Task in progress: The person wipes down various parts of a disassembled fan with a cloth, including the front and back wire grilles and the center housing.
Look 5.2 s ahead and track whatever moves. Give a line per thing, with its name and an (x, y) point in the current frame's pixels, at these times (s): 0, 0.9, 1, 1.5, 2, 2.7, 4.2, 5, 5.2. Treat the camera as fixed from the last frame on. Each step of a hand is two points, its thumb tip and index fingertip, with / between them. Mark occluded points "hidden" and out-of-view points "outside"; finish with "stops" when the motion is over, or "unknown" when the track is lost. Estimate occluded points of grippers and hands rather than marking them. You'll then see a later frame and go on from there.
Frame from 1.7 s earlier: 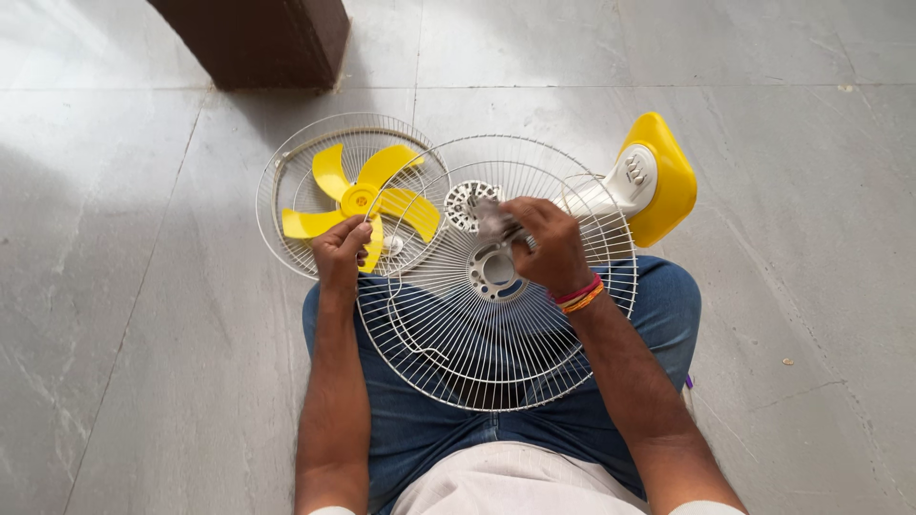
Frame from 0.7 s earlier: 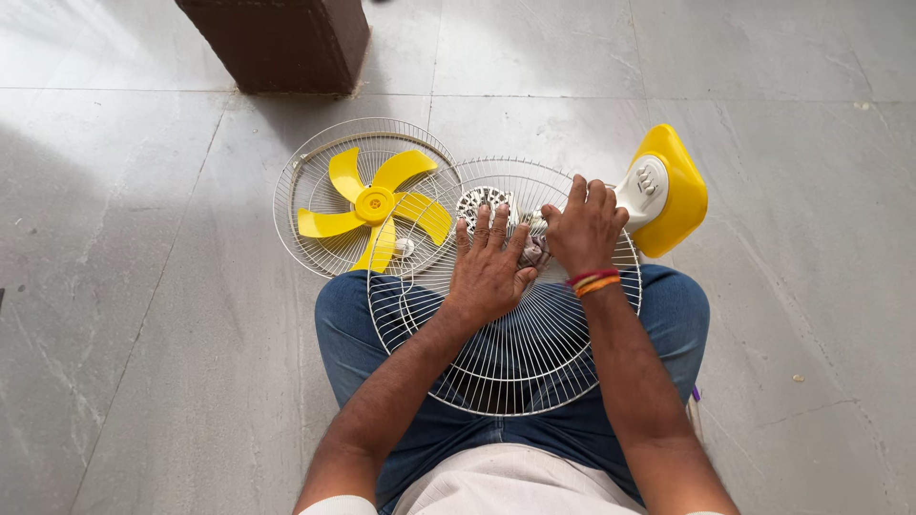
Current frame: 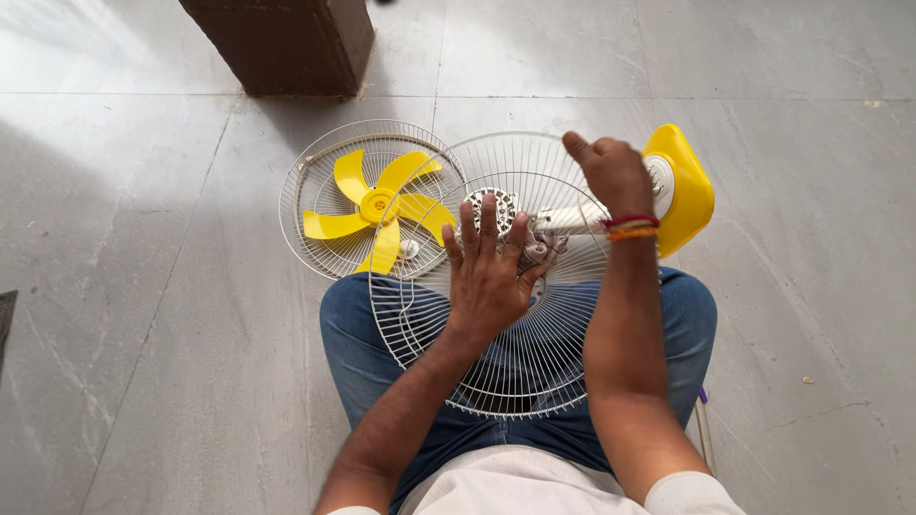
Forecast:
white wire rear fan grille: (512, 278) (516, 297) (517, 295) (515, 294) (523, 292) (524, 295) stops
small grey-brown cloth: (538, 250) (531, 254) (532, 266) (515, 313) (523, 312) (526, 332) (537, 305) (505, 327) (518, 335)
left hand: (542, 267)/(522, 216) (518, 273)/(519, 250) (517, 286)/(522, 266) (507, 331)/(517, 324) (517, 331)/(528, 324) (515, 339)/(514, 331) (530, 321)/(536, 314) (503, 340)/(501, 331) (515, 347)/(513, 338)
right hand: (563, 137)/(583, 172) (635, 216)/(655, 207) (639, 216)/(658, 207) (645, 220)/(664, 210) (653, 221)/(669, 215) (649, 225)/(668, 215) (651, 233)/(670, 214) stops

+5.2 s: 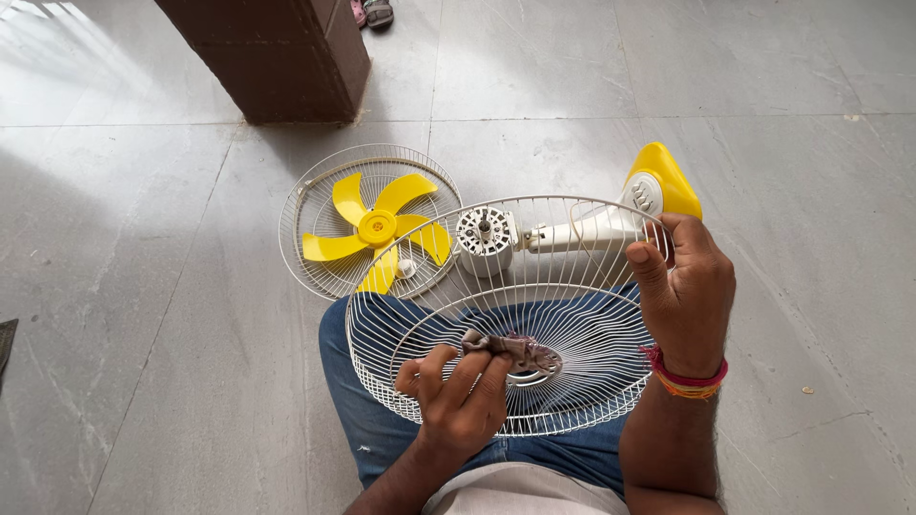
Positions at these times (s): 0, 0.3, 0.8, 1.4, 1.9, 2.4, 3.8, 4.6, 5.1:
small grey-brown cloth: (508, 352) (477, 350) (497, 359) (516, 353) (539, 323) (543, 350) (480, 360) (465, 360) (512, 373)
left hand: (505, 364)/(503, 355) (479, 364)/(474, 363) (487, 371)/(484, 363) (516, 365)/(516, 354) (523, 352)/(536, 330) (532, 368)/(542, 355) (475, 368)/(467, 356) (465, 365)/(453, 358) (500, 386)/(499, 373)

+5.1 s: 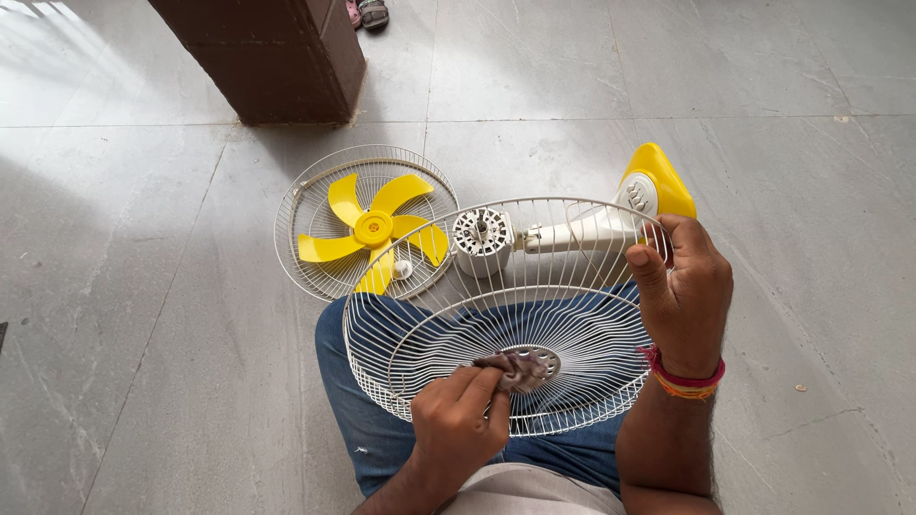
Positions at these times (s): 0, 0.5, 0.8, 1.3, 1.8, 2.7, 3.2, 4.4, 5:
small grey-brown cloth: (511, 370) (521, 351) (531, 359) (529, 349) (525, 341) (521, 209) (525, 184) (536, 234) (570, 270)
left hand: (499, 384)/(498, 371) (512, 363)/(508, 349) (520, 372)/(520, 359) (516, 359)/(517, 346) (522, 356)/(516, 347) (509, 229)/(495, 210) (514, 187)/(497, 197) (508, 218)/(476, 155) (521, 229)/(490, 196)
right hand: (631, 254)/(649, 233) (633, 255)/(651, 231) (631, 251)/(649, 231) (630, 249)/(648, 229) (632, 251)/(649, 229) (633, 253)/(650, 231) (622, 246)/(643, 225) (565, 257)/(575, 255) (546, 303)/(565, 273)

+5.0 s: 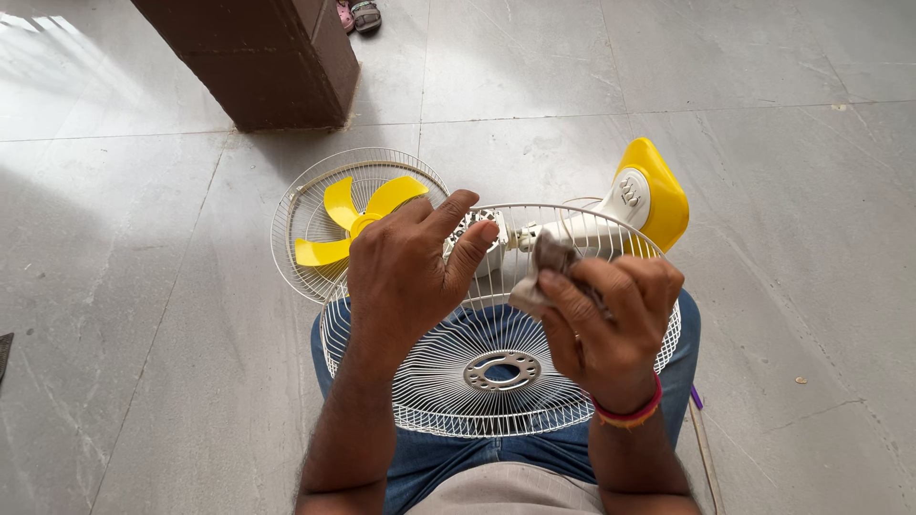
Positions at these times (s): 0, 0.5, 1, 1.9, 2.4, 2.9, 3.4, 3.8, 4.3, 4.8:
small grey-brown cloth: (548, 272) (597, 275) (602, 278) (596, 287) (581, 289) (555, 304) (522, 331) (516, 319) (565, 307) (526, 332)
left hand: (496, 232)/(467, 199) (491, 225)/(463, 196) (488, 219)/(459, 189) (481, 214)/(454, 190) stops
right hand: (526, 306)/(543, 275) (587, 293)/(606, 273) (596, 294)/(616, 282) (596, 300)/(609, 284) (577, 307)/(587, 295) (555, 321)/(563, 312) (528, 342)/(532, 336) (520, 333)/(523, 325) (569, 325)/(575, 316) (534, 340)/(534, 338)

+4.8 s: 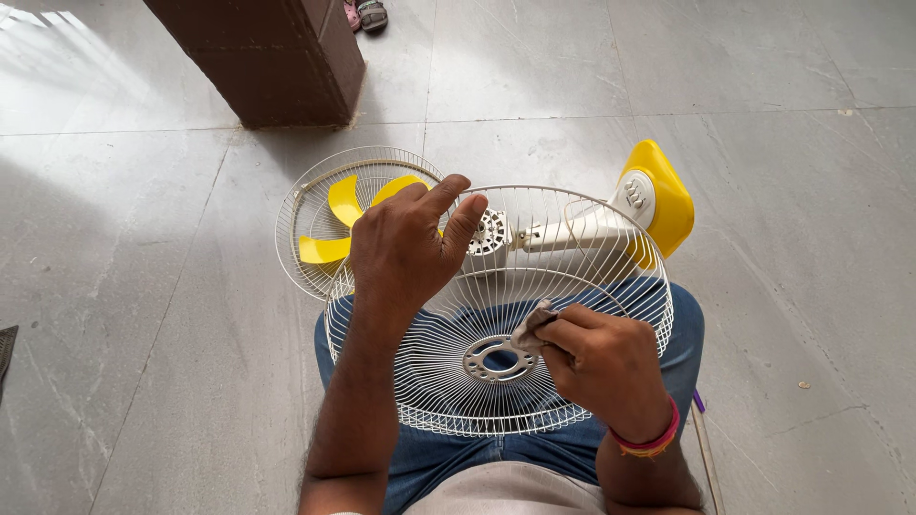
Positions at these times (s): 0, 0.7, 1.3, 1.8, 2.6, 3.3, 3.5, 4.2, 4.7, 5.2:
small grey-brown cloth: (532, 328) (534, 326) (603, 292) (628, 291) (618, 296) (542, 333) (554, 319) (542, 306) (516, 332) (525, 308)
right hand: (540, 335)/(540, 334) (541, 336)/(542, 334) (600, 306)/(613, 302) (626, 303)/(635, 300) (609, 308)/(620, 309) (548, 344)/(554, 334) (552, 330)/(562, 320) (537, 325)/(547, 310) (524, 353)/(529, 338) (528, 323)/(535, 309)

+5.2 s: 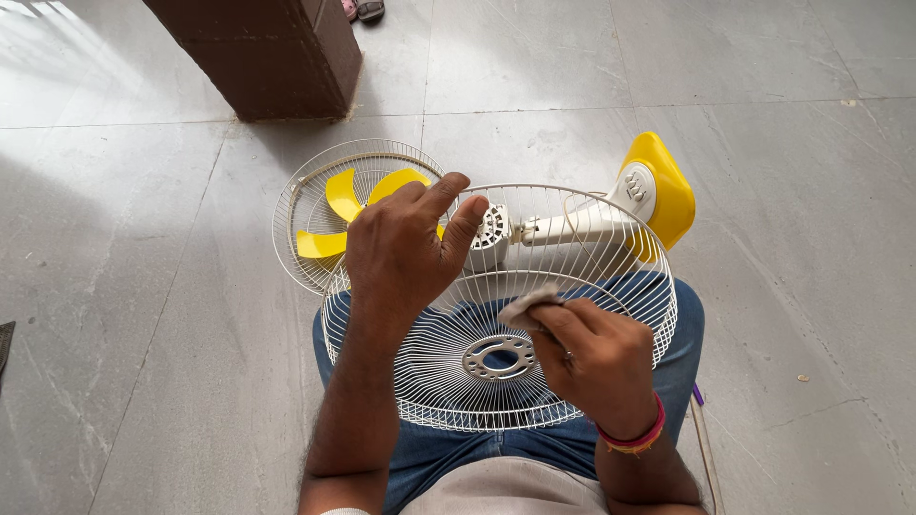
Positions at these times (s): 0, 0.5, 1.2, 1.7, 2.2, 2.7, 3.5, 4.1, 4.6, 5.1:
small grey-brown cloth: (528, 306) (582, 281) (526, 312) (514, 331) (499, 349) (500, 339) (488, 352) (495, 334) (522, 310) (498, 338)
right hand: (532, 321)/(539, 308) (582, 298)/(596, 284) (522, 328)/(534, 313) (513, 346)/(523, 332) (501, 361)/(507, 349) (500, 352)/(507, 340) (494, 362)/(499, 349) (501, 348)/(505, 334) (522, 326)/(531, 311) (505, 349)/(508, 340)

